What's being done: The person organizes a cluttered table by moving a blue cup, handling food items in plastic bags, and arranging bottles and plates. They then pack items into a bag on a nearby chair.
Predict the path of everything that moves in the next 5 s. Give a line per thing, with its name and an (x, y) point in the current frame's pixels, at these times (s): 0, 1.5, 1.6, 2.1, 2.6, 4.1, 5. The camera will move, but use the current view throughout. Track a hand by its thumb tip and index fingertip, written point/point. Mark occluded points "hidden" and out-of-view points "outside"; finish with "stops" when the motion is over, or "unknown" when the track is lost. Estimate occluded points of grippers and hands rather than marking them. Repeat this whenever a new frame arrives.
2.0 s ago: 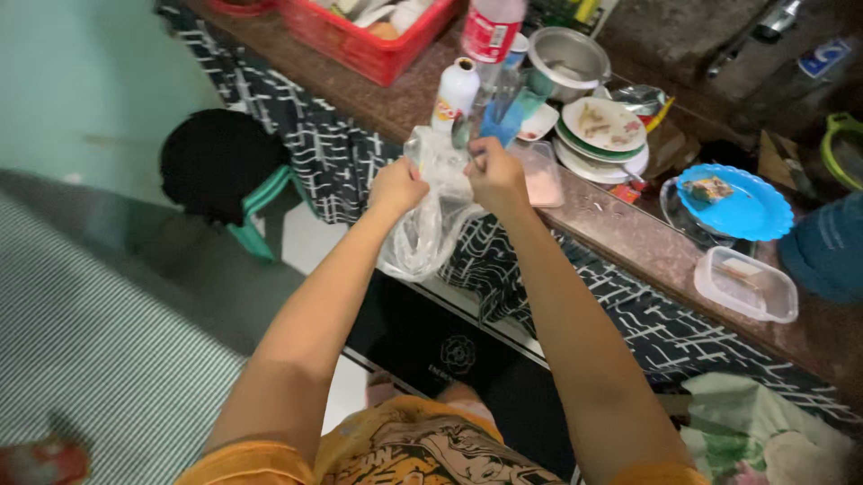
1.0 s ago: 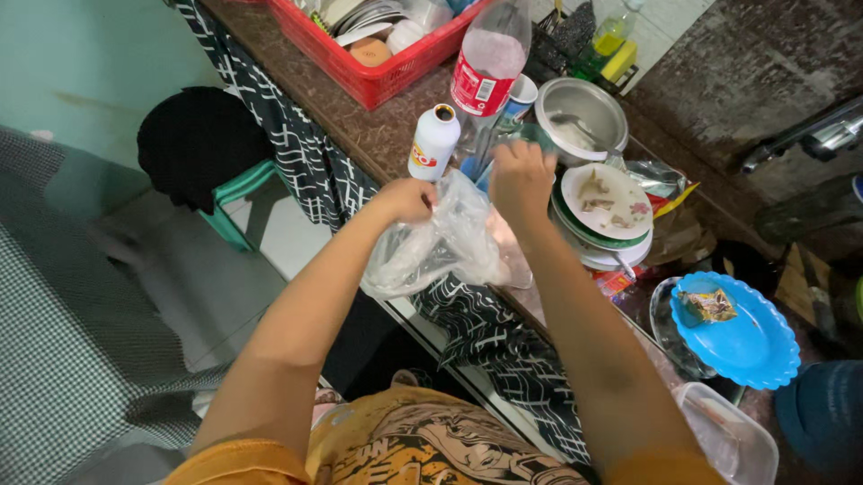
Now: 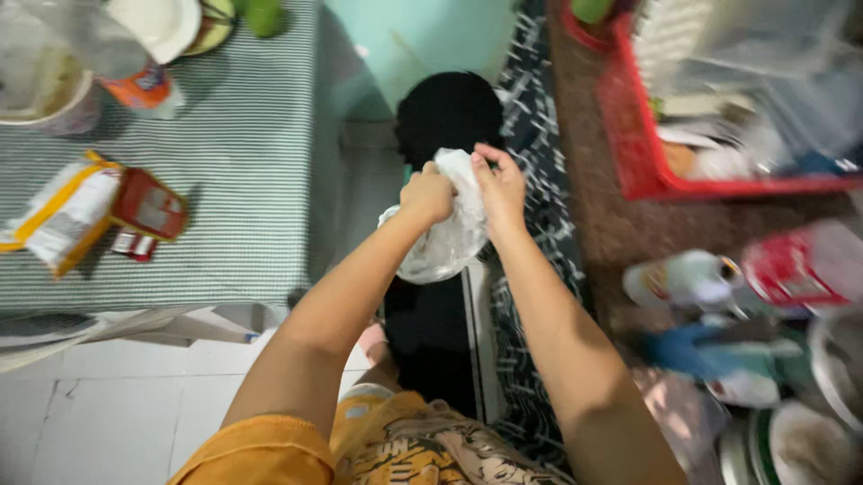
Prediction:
clear plastic bag: (442, 229) (301, 22) (286, 31) outside stops
white plate: (159, 20) (159, 20) (159, 20) (159, 20) (178, 51) (194, 45) (192, 55)
yellow patterned plate: (205, 24) (205, 24) (205, 24) outside outside (216, 14) hidden
left hand: (445, 203)/(453, 195) (278, 69)/(249, 62) (261, 57)/(246, 55) (228, 64)/(221, 63) (231, 71)/(209, 52) (259, 80)/(252, 54) (243, 80)/(232, 79)
right hand: (472, 161)/(472, 150) (301, 58)/(281, 43) (280, 45)/(266, 36) (236, 45)/(229, 48) (246, 57)/(239, 55) (224, 43)/(202, 17) (233, 66)/(217, 47)

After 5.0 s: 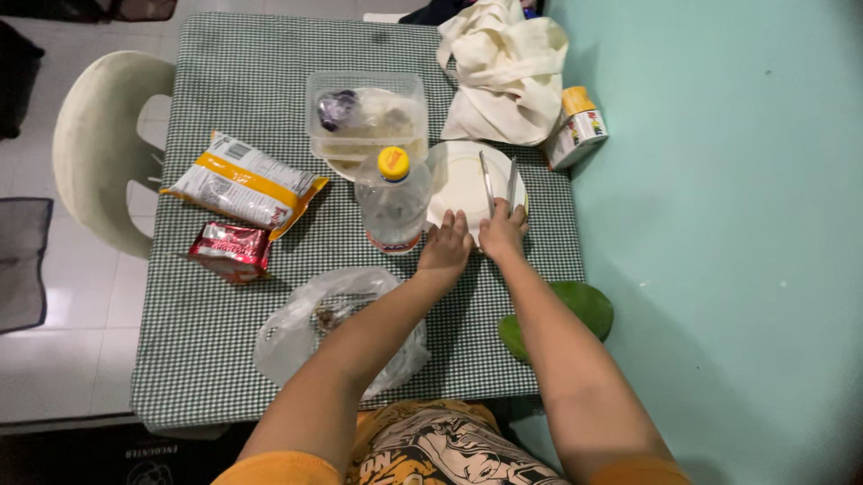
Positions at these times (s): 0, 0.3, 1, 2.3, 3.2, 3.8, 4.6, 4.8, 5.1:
white plate: (472, 189) (475, 190) (454, 211) (466, 190) (451, 250) (445, 242) (431, 250) (424, 248) (421, 249)
yellow patterned plate: hidden hidden (486, 250) (486, 250) (453, 310) hidden hidden hidden hidden
metal tongs: (499, 186) (495, 188) (379, 296) stops
left hand: (463, 248)/(462, 233) (475, 248)/(482, 223) (431, 292)/(443, 272) (379, 271)/(331, 232) (423, 262)/(400, 238) (426, 253)/(392, 232) (417, 256)/(364, 239) (412, 254)/(359, 241) (407, 253)/(355, 245)
right hand: (483, 222)/(499, 199) (485, 214)/(502, 200) (417, 229)/(409, 209) (444, 237)/(451, 214) (442, 278)/(463, 240) (451, 270)/(509, 244) (437, 260)/(481, 228) (446, 231)/(483, 218) (450, 222)/(484, 216)

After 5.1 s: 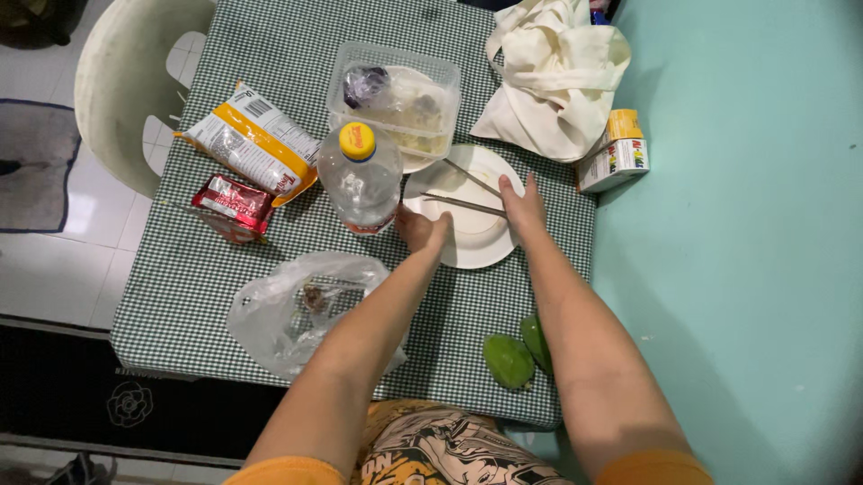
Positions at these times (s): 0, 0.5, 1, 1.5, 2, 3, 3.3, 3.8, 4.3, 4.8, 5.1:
clear plastic bag: (310, 310) (310, 310) (310, 310) (353, 342) (354, 368) stops
white plate: (465, 206) (455, 184) (463, 178) stops
white and yellow snack packet: (252, 143) (252, 143) (252, 143) (252, 143) (228, 173) (200, 208) (193, 207) (217, 211) (204, 215) (155, 256) (93, 290)
red sauce pouch: (229, 225) (229, 225) (229, 225) (229, 225) (229, 225) (229, 225) (149, 347) (113, 407) stops
left hand: (449, 212)/(394, 203) (431, 221)/(387, 198) (396, 271)/(387, 241) (348, 292)/(340, 274) (265, 188)/(253, 169) (266, 278)/(256, 253) (254, 262)/(234, 229) (278, 253)/(278, 248) (281, 247)/(290, 220) (294, 250)/(289, 240) (338, 255)/(330, 240)
right hand: (500, 177)/(533, 173) (433, 193)/(452, 174) (414, 242)/(429, 220) (382, 238)/(389, 215) (298, 178)/(307, 172) (282, 258)/(286, 240) (273, 316)/(262, 281) (317, 236)/(322, 229) (306, 233)/(319, 229) (328, 254)/(337, 238) (353, 255)/(353, 233)

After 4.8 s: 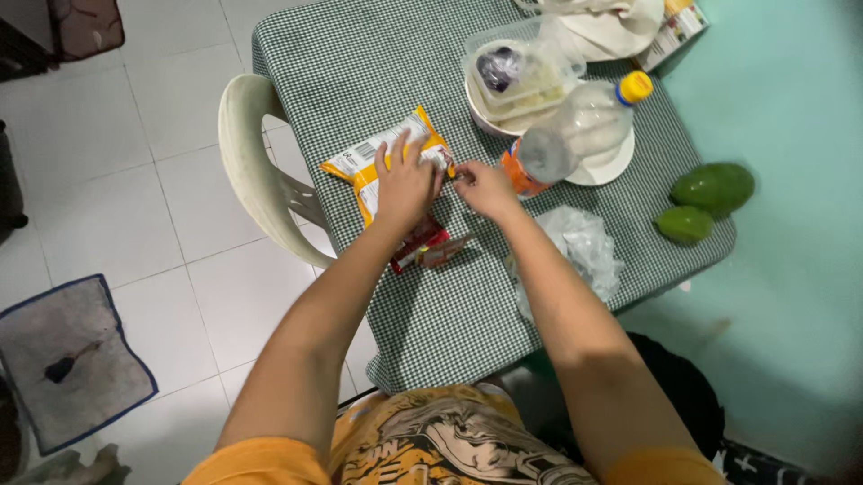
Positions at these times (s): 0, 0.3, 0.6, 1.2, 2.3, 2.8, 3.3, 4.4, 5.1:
clear plastic bag: (573, 259) (573, 259) (573, 259) (573, 259) (573, 259) (573, 259) (573, 259) (483, 301) (496, 440)
red sauce pouch: (444, 251) (444, 251) (444, 251) (444, 251) (418, 250) (408, 251) (417, 124) stops
left hand: (440, 177)/(430, 172) (499, 164)/(490, 154) (522, 193)/(518, 186) (518, 194)/(515, 185) (410, 260)/(408, 214) (392, 226)/(402, 210) (457, 180)/(466, 163) (482, 251)/(492, 248) (515, 394)/(562, 371)
right hand: (454, 185)/(457, 173) (498, 171)/(497, 153) (528, 199)/(528, 195) (542, 210)/(536, 203) (438, 243)/(422, 236) (421, 254)/(413, 237) (476, 215)/(468, 188) (525, 304)/(564, 291) (539, 436)/(547, 416)

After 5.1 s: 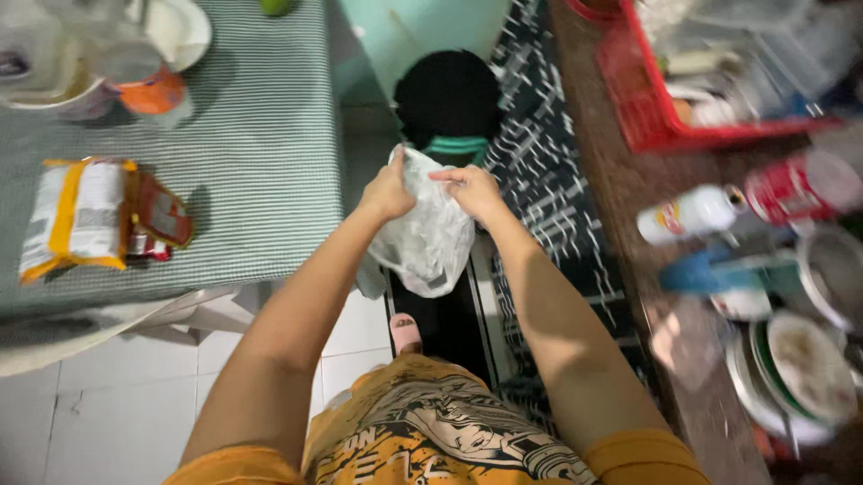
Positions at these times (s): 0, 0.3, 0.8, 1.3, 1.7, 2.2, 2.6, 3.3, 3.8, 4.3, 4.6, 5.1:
clear plastic bag: (425, 229) (464, 218) (587, 235) (697, 295) (718, 330) (757, 389) (757, 389) hidden hidden hidden hidden hidden
left hand: (408, 200)/(398, 152) (442, 193)/(435, 168) (514, 221)/(536, 183) (626, 263)/(645, 249) (661, 283)/(668, 268) (620, 249)/(630, 227) (466, 238)/(468, 218) (136, 383)/(122, 368) (5, 401)/outside outside outside outside
right hand: (447, 190)/(434, 177) (486, 200)/(483, 163) (623, 215)/(635, 185) (679, 290)/(733, 258) (662, 285)/(687, 251) (638, 233)/(660, 204) (511, 236)/(514, 205) (170, 339)/(141, 314) (11, 357)/outside outside outside outside

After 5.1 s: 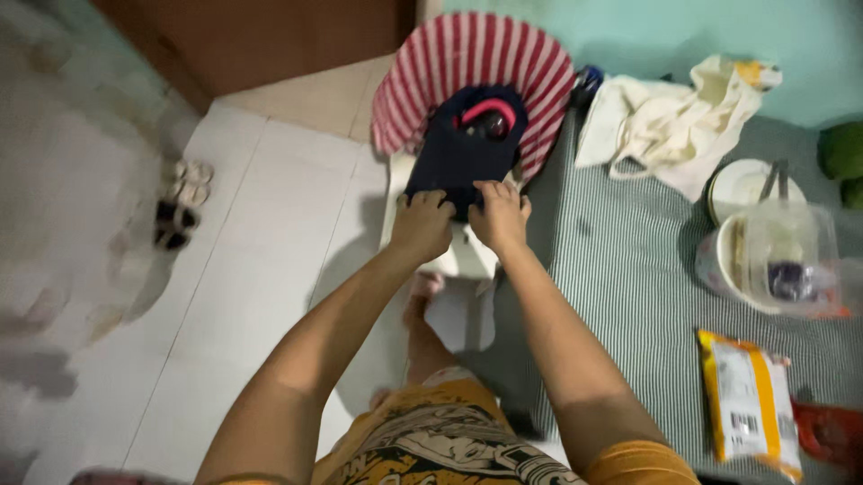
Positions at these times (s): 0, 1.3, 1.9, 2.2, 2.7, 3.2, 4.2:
navy cloth bag: (465, 148) (435, 219) (436, 216) (443, 207) (444, 198) (428, 211) (437, 215)
left hand: (445, 228)/(449, 215) (451, 143)/(446, 131) (439, 125)/(444, 114) (432, 104)/(451, 95) (445, 78)/(448, 68) (423, 164)/(432, 133) (432, 130)/(443, 139)
right hand: (472, 213)/(477, 187) (441, 157)/(471, 130) (451, 151)/(462, 137) (450, 151)/(464, 142) (455, 159)/(463, 145) (439, 161)/(452, 141) (428, 139)/(442, 155)

